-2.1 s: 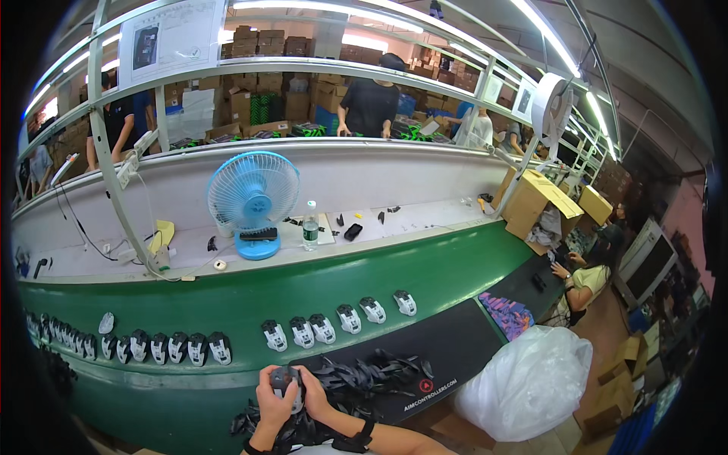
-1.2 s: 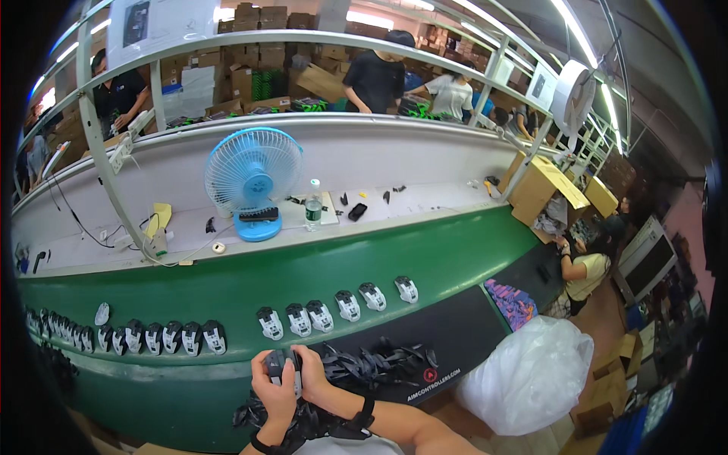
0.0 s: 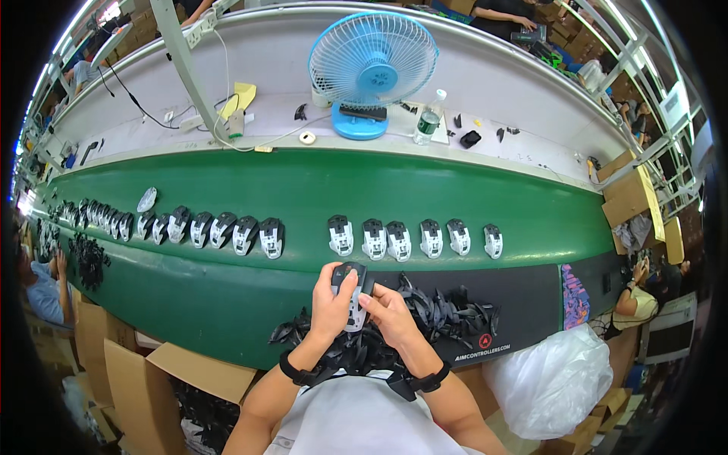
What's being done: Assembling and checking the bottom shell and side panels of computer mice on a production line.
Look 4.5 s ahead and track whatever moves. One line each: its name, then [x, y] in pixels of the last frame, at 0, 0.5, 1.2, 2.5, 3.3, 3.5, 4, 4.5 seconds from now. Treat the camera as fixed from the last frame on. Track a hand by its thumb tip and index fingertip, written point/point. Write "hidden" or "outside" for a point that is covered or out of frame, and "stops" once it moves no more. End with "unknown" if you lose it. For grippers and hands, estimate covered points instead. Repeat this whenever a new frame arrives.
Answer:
black and white mouse shell: [351, 295] [343, 287] [294, 240] stops
black and white mouse shell: [340, 234] [340, 234] [340, 234] [382, 331] [398, 319] [404, 311] [415, 321] [431, 328]
black plastic side panel: hidden hidden hidden [412, 310] [411, 300] [419, 290] hidden hidden
left hand: [352, 275]/[348, 270] [349, 273]/[340, 268] [345, 232]/[322, 219] [393, 338]/[386, 307] [409, 300]/[401, 291] [413, 298]/[397, 287] [433, 331]/[415, 306] [446, 329]/[431, 317]
right hand: [361, 296]/[353, 292] [347, 301]/[343, 289] [325, 330]/[323, 313] [403, 330]/[406, 331] [424, 292]/[409, 293] [431, 285]/[417, 282] [430, 291]/[422, 300] [446, 302]/[426, 300]

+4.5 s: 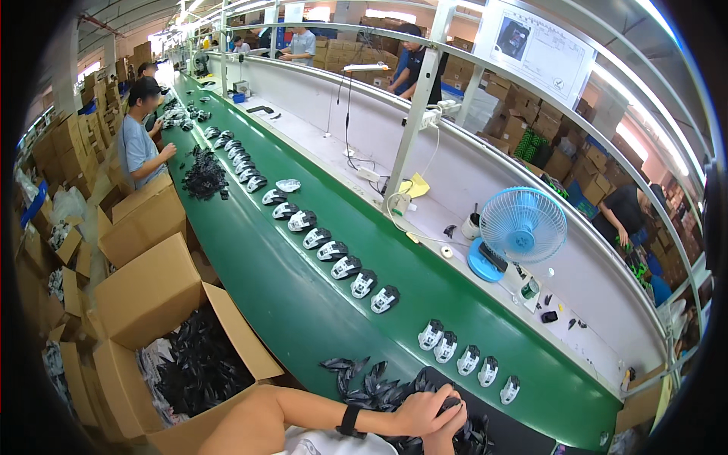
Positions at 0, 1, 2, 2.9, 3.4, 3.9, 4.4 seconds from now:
black and white mouse shell: [446, 404] [433, 384] [419, 347] [401, 307] stops
black and white mouse shell: [430, 334] [430, 334] [430, 334] [423, 333] [421, 354] [424, 387] [436, 397]
black plastic side panel: hidden hidden hidden hidden [426, 378] [445, 390] [453, 389]
left hand: [459, 407]/[452, 395] [441, 369]/[441, 372] [426, 345]/[405, 337] [433, 334]/[416, 316] [435, 351]/[423, 335] [437, 376]/[430, 368] [452, 385]/[440, 376]
right hand: [461, 400]/[449, 391] [454, 379]/[440, 374] [410, 377]/[415, 370] [373, 386]/[380, 376] [419, 386]/[425, 389] [451, 384]/[451, 374] [459, 389]/[462, 375]

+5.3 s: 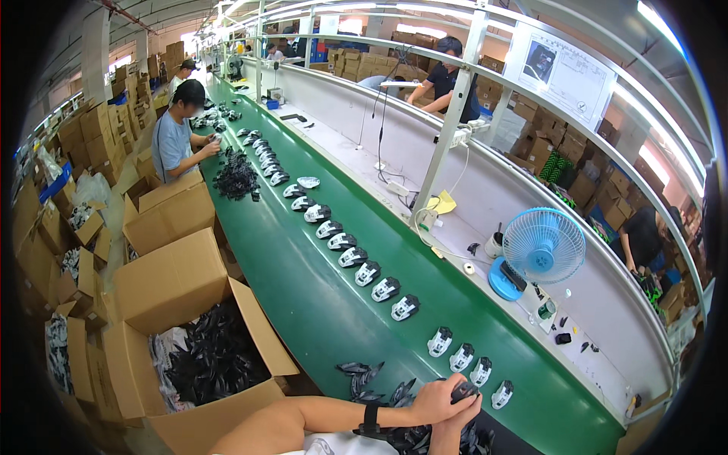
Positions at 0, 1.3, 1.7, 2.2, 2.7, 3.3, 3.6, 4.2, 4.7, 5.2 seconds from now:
black and white mouse shell: [461, 392] [416, 357] [371, 314] [399, 304] stops
black and white mouse shell: [439, 341] [439, 341] [439, 341] [436, 335] [414, 347] [374, 375] [357, 366] [406, 349] [438, 389] [442, 397]
black plastic side panel: hidden hidden hidden hidden hidden hidden [396, 379] [426, 389] [438, 401] [452, 403]
left hand: [471, 397]/[463, 381] [428, 350]/[413, 343] [387, 319]/[380, 308] [435, 343]/[424, 323] [413, 345]/[412, 338] [375, 365]/[377, 364] [358, 350]/[358, 351] [413, 345]/[407, 338] [440, 397]/[434, 379] [440, 407]/[439, 385]
right hand: [467, 386]/[459, 382] [425, 379]/[421, 376] [373, 400]/[381, 386] [382, 407]/[393, 396] [405, 406]/[413, 408] [399, 392]/[395, 376] [401, 395]/[403, 384] [426, 397]/[418, 393] [436, 400]/[421, 413] [449, 406]/[445, 402]

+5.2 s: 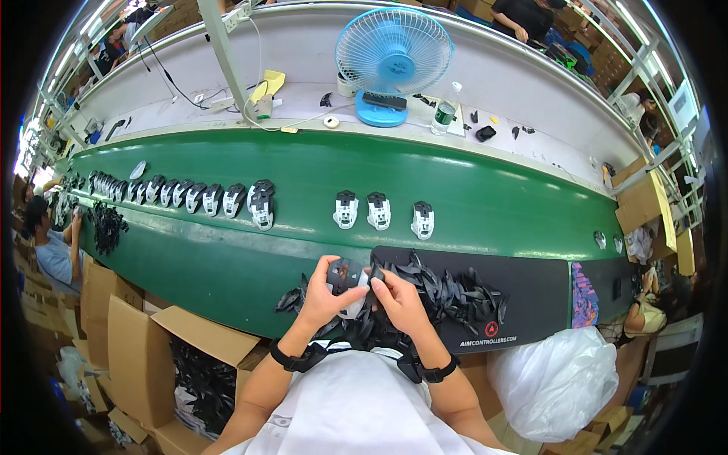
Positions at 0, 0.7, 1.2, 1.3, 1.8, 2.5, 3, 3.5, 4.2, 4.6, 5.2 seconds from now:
black and white mouse shell: [347, 286] [375, 301] [374, 279] [356, 283] [297, 219] stops
black and white mouse shell: [346, 209] [346, 209] [346, 209] [346, 209] [346, 209] [367, 254] [392, 281] [395, 278] [321, 224] [338, 211] [332, 209]
black plastic side panel: [377, 278] [389, 294] hidden hidden hidden hidden hidden hidden hidden hidden hidden
black plastic side panel: hidden hidden hidden hidden [332, 273] [411, 264] [405, 278] hidden hidden hidden hidden
left hand: [365, 291]/[345, 267] [379, 293]/[362, 279] [375, 271]/[363, 265] [354, 263]/[347, 261] [306, 209]/[292, 209] [378, 250]/[368, 237] [394, 265]/[385, 259] [399, 267]/[392, 260] [323, 209]/[314, 211] [342, 199]/[331, 189] [385, 220]/[368, 194]
right hand: [374, 284]/[370, 280] [387, 280]/[372, 282] [387, 264]/[376, 267] [377, 264]/[366, 265] [333, 276]/[344, 268] [420, 241]/[411, 249] [412, 262]/[403, 266] [408, 255]/[397, 258] [320, 293]/[325, 282] [336, 311]/[323, 304] [388, 280]/[386, 266]

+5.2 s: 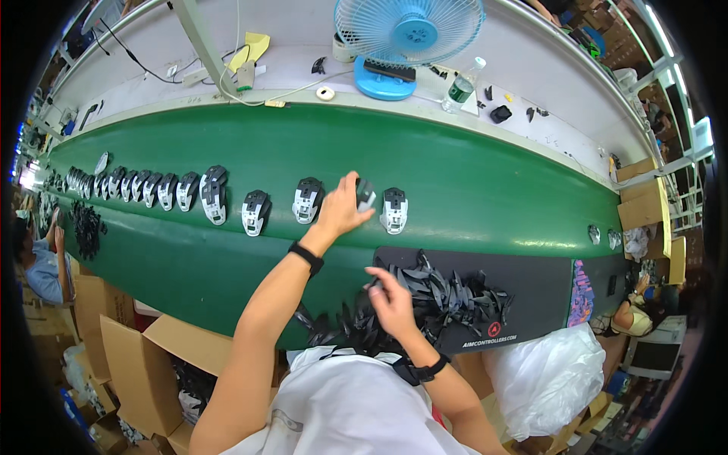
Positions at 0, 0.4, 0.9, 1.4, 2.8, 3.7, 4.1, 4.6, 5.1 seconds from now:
black and white mouse shell: [362, 196] [403, 292] [415, 304] [426, 325] [294, 183] stops
black and white mouse shell: [394, 210] [394, 210] [394, 210] [394, 210] [394, 210] [345, 297] [350, 343] [379, 358] [351, 355]
black plastic side panel: [374, 284] [425, 285] [432, 299] hidden hidden hidden hidden hidden hidden
black plastic side panel: hidden hidden hidden hidden hidden [378, 314] [382, 326] [381, 326] [391, 358]
left hand: [371, 210]/[350, 178] [409, 267]/[400, 251] [428, 294]/[412, 277] [441, 331]/[433, 312] [384, 193]/[356, 181] [335, 307]/[344, 276] [347, 364]/[366, 327] [385, 386]/[377, 348] [363, 372]/[338, 330]
right hand: [372, 290]/[371, 272] [438, 263]/[431, 257] [445, 293]/[432, 280] [431, 298]/[420, 301] [317, 305]/[319, 294] [369, 318]/[374, 309] [387, 321]/[386, 303] [391, 324]/[379, 310] [402, 326]/[392, 324]

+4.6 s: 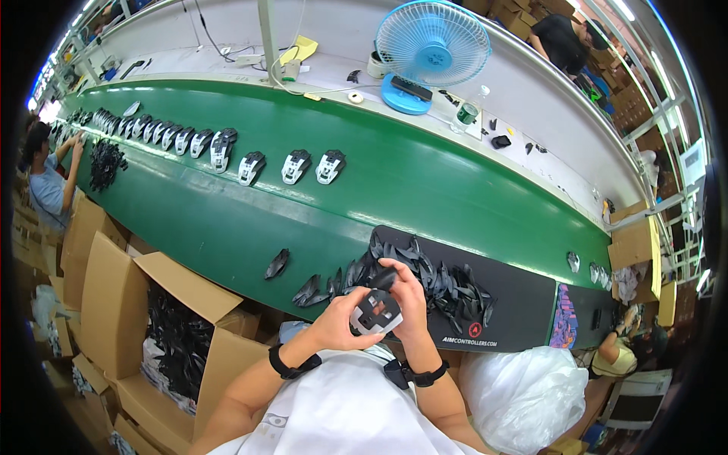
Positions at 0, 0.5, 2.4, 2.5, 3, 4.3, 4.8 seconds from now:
black and white mouse shell: [375, 313] [352, 299] [353, 188] [353, 187] [352, 179] stops
black plastic side panel: [383, 279] [389, 306] hidden hidden hidden hidden hidden
small clear plastic bag: hidden hidden hidden hidden hidden [200, 398] [174, 404]
left hand: [379, 338]/[377, 297] [362, 312]/[347, 269] [372, 179]/[356, 158] [373, 180]/[359, 161] outside/[485, 444] [226, 428]/[225, 430] [194, 429]/[194, 424]
right hand: [393, 276]/[384, 265] [404, 275]/[395, 272] [400, 277]/[399, 275] [399, 277]/[397, 275] [354, 307]/[350, 304] [204, 394]/[190, 392] [168, 393]/[171, 392]

